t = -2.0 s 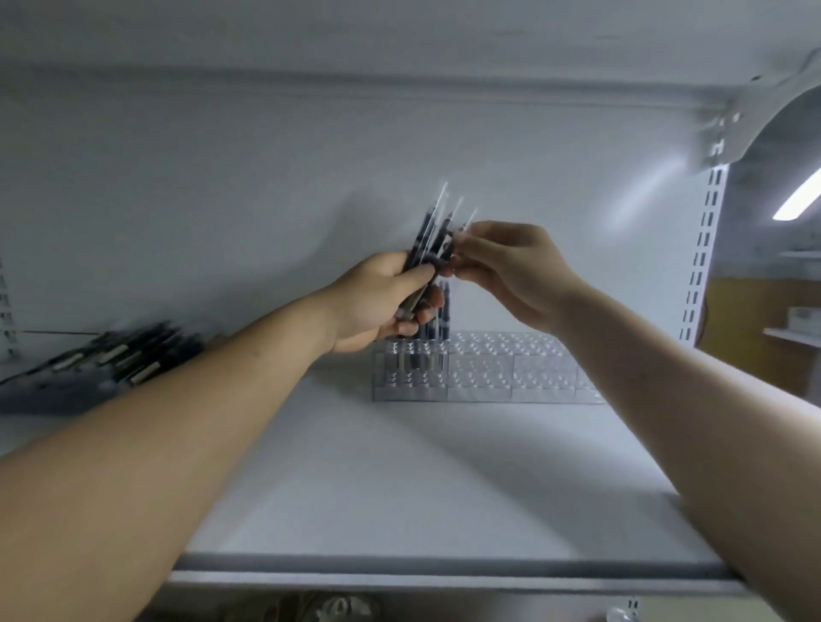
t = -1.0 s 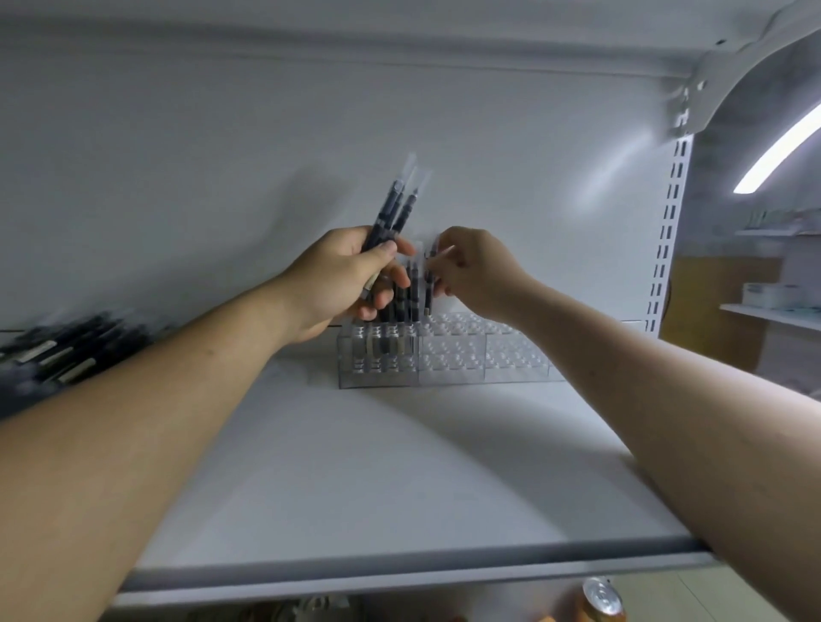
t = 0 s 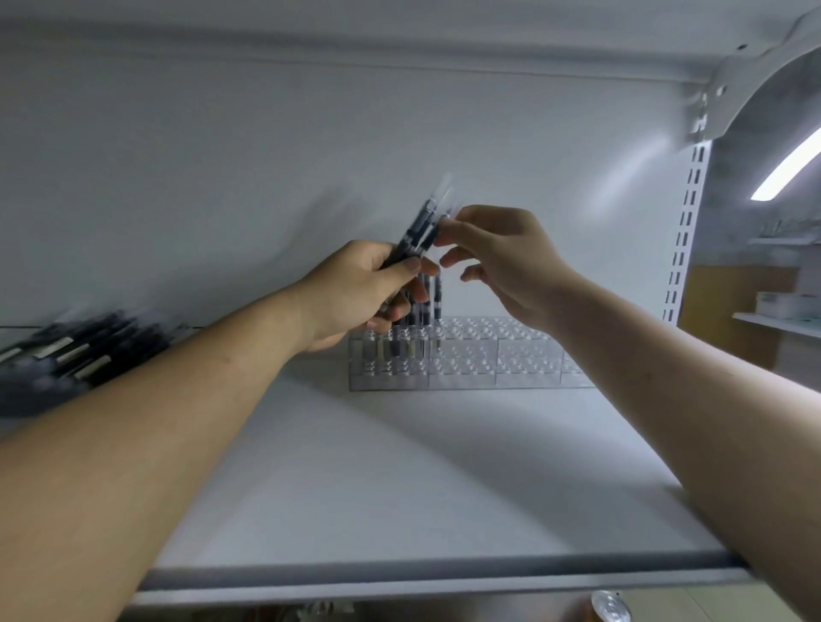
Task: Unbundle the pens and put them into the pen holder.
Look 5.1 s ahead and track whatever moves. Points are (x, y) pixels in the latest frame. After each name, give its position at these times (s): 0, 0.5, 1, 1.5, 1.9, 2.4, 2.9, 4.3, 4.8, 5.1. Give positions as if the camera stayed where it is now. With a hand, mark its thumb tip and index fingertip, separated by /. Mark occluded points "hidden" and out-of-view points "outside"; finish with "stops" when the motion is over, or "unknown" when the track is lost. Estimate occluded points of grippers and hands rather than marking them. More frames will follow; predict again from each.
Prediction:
black pen with clear cap: hidden (476, 223) (460, 255) (441, 291) hidden hidden hidden hidden hidden hidden
black pen with clear cap: hidden hidden hidden hidden hidden (436, 241) (472, 242) hidden hidden hidden
black pen with clear cap: hidden hidden hidden hidden hidden (408, 242) (410, 241) (439, 231) (448, 226) (481, 244)
left hand: (415, 265)/(431, 279) (413, 266)/(430, 279) (413, 265)/(432, 278) (412, 268)/(431, 277) (409, 264)/(428, 277) (415, 265)/(432, 280) (412, 268)/(432, 276) (418, 243)/(433, 252) (428, 253)/(426, 263) (434, 259)/(435, 243)
right hand: (442, 225)/(439, 243) (495, 202)/(484, 216) (472, 231)/(471, 238) (437, 266)/(444, 277) (445, 262)/(452, 261) (457, 226)/(443, 227) (496, 213)/(477, 218) (454, 240)/(447, 224) (468, 202)/(460, 213) (487, 218)/(478, 222)

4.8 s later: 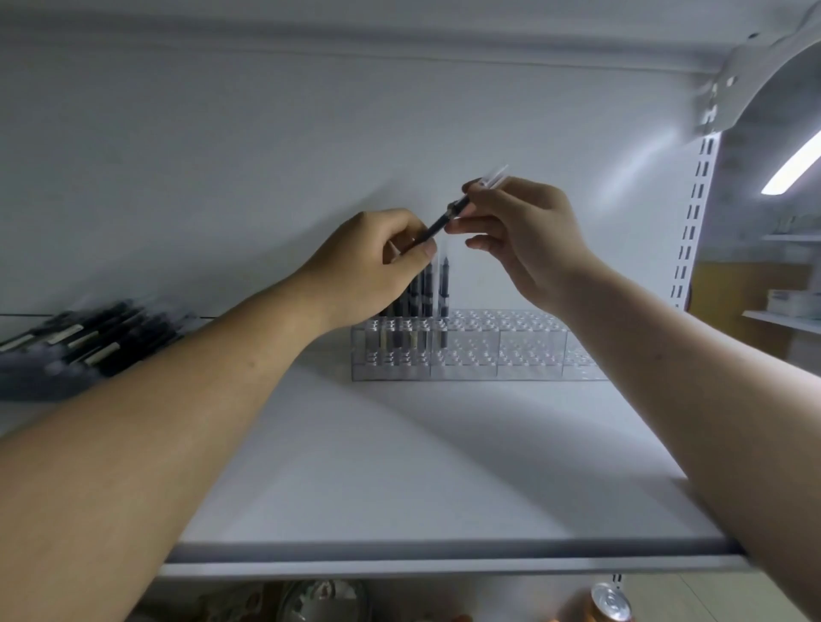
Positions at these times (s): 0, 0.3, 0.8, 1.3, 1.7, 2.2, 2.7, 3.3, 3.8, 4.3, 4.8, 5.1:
black pen with clear cap: (449, 215) (483, 235) (470, 254) (456, 294) (461, 288) (461, 288) (461, 288) (461, 288) (461, 288) (461, 288) hidden hidden
bunch of black pens: hidden hidden hidden hidden hidden hidden hidden (228, 356) (351, 221) (462, 205) (446, 219) (431, 216)
black pen with clear cap: hidden hidden hidden hidden hidden hidden hidden hidden hidden hidden (458, 249) (488, 235)
left hand: (430, 244)/(429, 254) (437, 250)/(438, 235) (435, 249)/(431, 217) (433, 248)/(429, 216) (423, 247)/(418, 210) (297, 292)/(280, 252) (249, 374)/(188, 377) (228, 359)/(203, 376) (352, 239)/(355, 252) (464, 226)/(465, 233) (446, 240)/(460, 243) (425, 241)/(442, 245)
right hand: (471, 193)/(463, 204) (491, 210)/(482, 214) (477, 232)/(469, 238) (458, 274)/(463, 288) (471, 225)/(476, 214) (291, 266)/(295, 228) (281, 309)/(281, 284) (331, 292)/(328, 304) (480, 186)/(468, 206) (490, 197)/(487, 213) (468, 224)/(460, 245) (493, 219)/(489, 226)

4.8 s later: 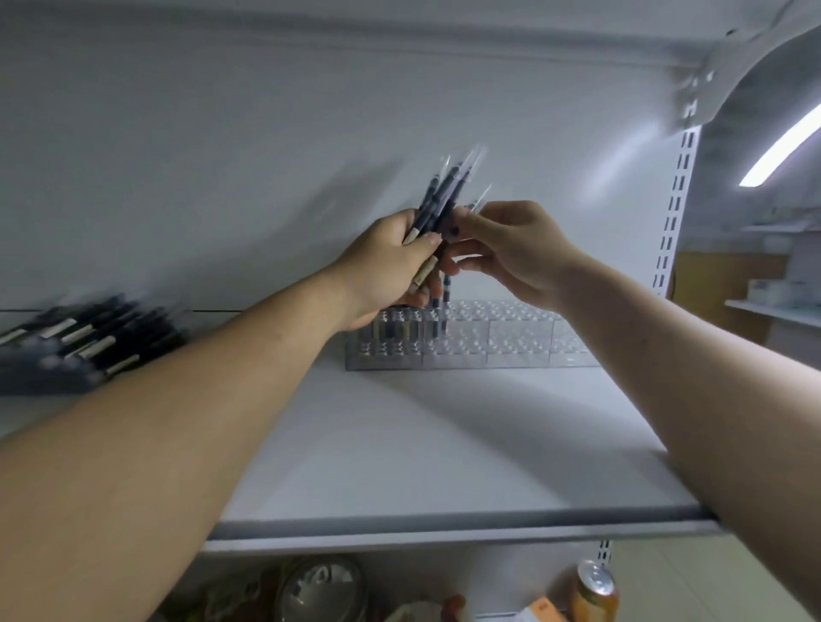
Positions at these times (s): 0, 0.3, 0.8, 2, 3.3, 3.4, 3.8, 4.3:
bunch of black pens: (436, 212) (421, 208) (419, 201) (423, 183) (423, 206) (420, 200) stops
black pen with clear cap: (448, 241) (477, 227) (462, 249) (447, 276) hidden hidden hidden hidden
black pen with clear cap: hidden hidden hidden hidden (484, 205) (486, 208) (462, 246) (452, 264)
left hand: (436, 232)/(450, 234) (415, 233)/(432, 237) (413, 229)/(428, 225) (421, 211)/(439, 224) (421, 229)/(431, 246) (420, 224)/(431, 242) stops
right hand: (457, 216)/(449, 237) (482, 211)/(478, 218) (461, 234)/(465, 246) (448, 275)/(456, 274) (499, 182)/(488, 192) (503, 184)/(490, 193) (469, 221)/(466, 231) (451, 256)/(450, 238)

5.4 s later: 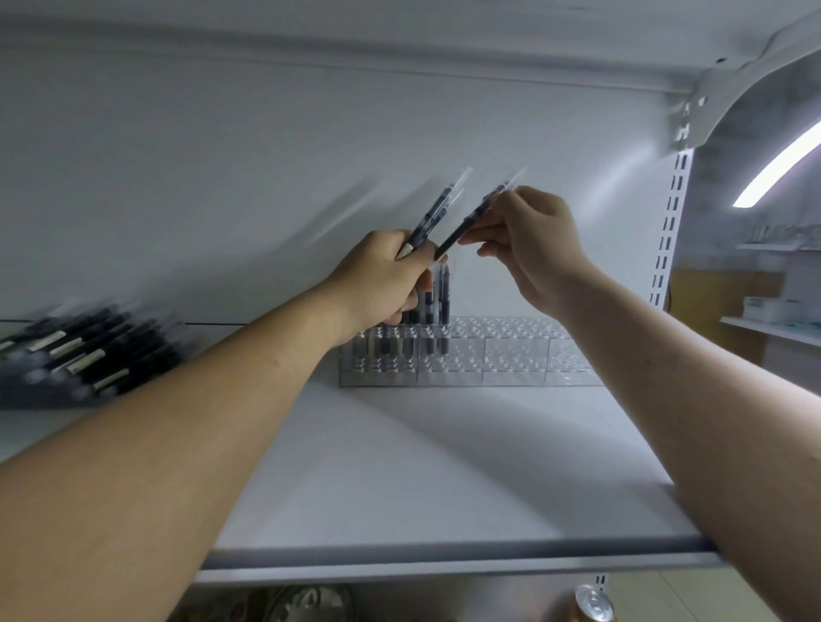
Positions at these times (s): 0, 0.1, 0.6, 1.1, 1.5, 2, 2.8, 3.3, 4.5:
black pen with clear cap: (477, 215) (490, 214) (472, 253) (465, 270) (456, 295) (455, 300) (455, 300) hidden hidden
black pen with clear cap: hidden hidden hidden hidden hidden (441, 228) (477, 251) (458, 286) hidden
black pen with clear cap: hidden hidden hidden hidden hidden (430, 209) (417, 209) (435, 222) (454, 214)
left hand: (429, 247)/(437, 264) (424, 247)/(437, 260) (418, 237)/(434, 250) (417, 237)/(436, 238) (417, 234)/(434, 245) (424, 251)/(443, 255) (407, 253)/(409, 247) (426, 231)/(415, 260) (443, 239)/(438, 251)
right hand: (496, 211)/(479, 218) (506, 205)/(495, 210) (477, 242)/(475, 242) (473, 261)/(468, 261) (466, 289)/(465, 305) (456, 236)/(451, 242) (483, 236)/(478, 246) (460, 277)/(461, 286) (459, 214)/(456, 226)

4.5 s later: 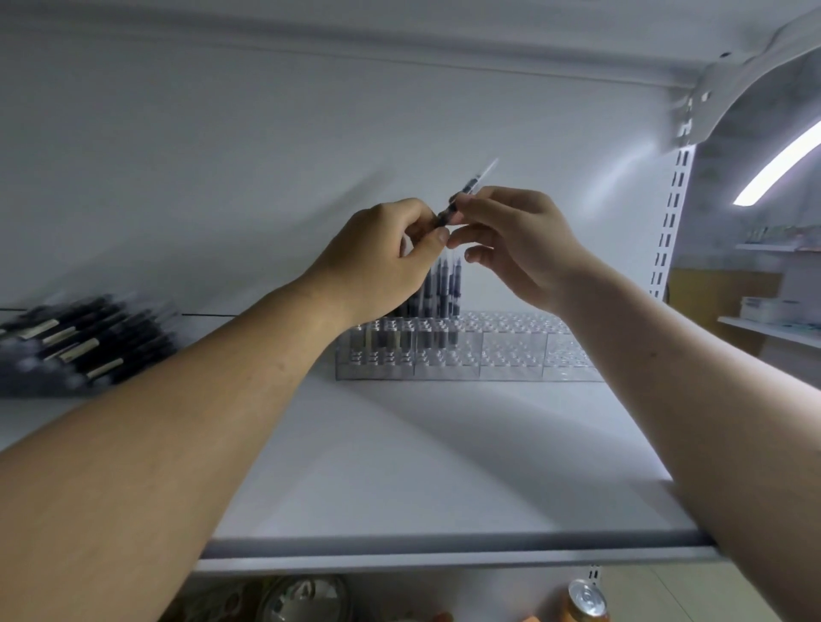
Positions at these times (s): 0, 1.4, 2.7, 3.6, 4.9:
black pen with clear cap: (454, 207) (465, 279) hidden hidden hidden
bunch of black pens: hidden hidden hidden (85, 334) (342, 181)
left hand: (442, 232)/(437, 245) (449, 259)/(432, 218) (128, 322)/(84, 307) (121, 327)/(38, 338) (357, 185)/(366, 209)
right hand: (459, 206)/(456, 219) (464, 282)/(475, 292) (161, 255)/(171, 244) (189, 284)/(199, 296) (415, 219)/(408, 236)

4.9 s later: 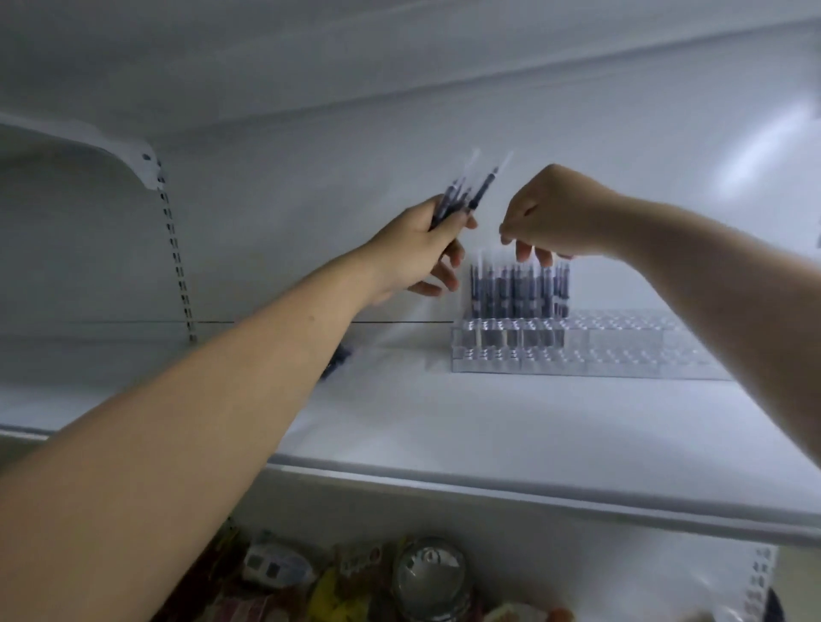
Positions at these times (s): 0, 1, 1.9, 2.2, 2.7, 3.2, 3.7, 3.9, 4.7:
bunch of black pens: (452, 209) (556, 233) (546, 239) (550, 241) (547, 242) (555, 250) (546, 244) (543, 241) (547, 234)
black pen with clear cap: hidden (599, 221) (580, 277) (574, 297) hidden hidden hidden hidden hidden
black pen with clear cap: hidden hidden hidden hidden hidden (579, 248) (628, 221) (605, 250) (583, 283)
left hand: (464, 211)/(472, 229) (566, 247)/(573, 263) (550, 248)/(565, 263) (551, 252)/(564, 267) (549, 261)/(565, 270) (563, 264)/(569, 280) (554, 254)/(570, 266) (552, 248)/(567, 263) (559, 232)/(565, 255)
right hand: (516, 232)/(511, 247) (616, 196)/(606, 212) (580, 263)/(586, 263) (575, 279)/(581, 286) (600, 262)/(592, 255) (586, 245)/(583, 257) (638, 207)/(634, 209) (614, 239)/(615, 239) (582, 274)/(586, 273)

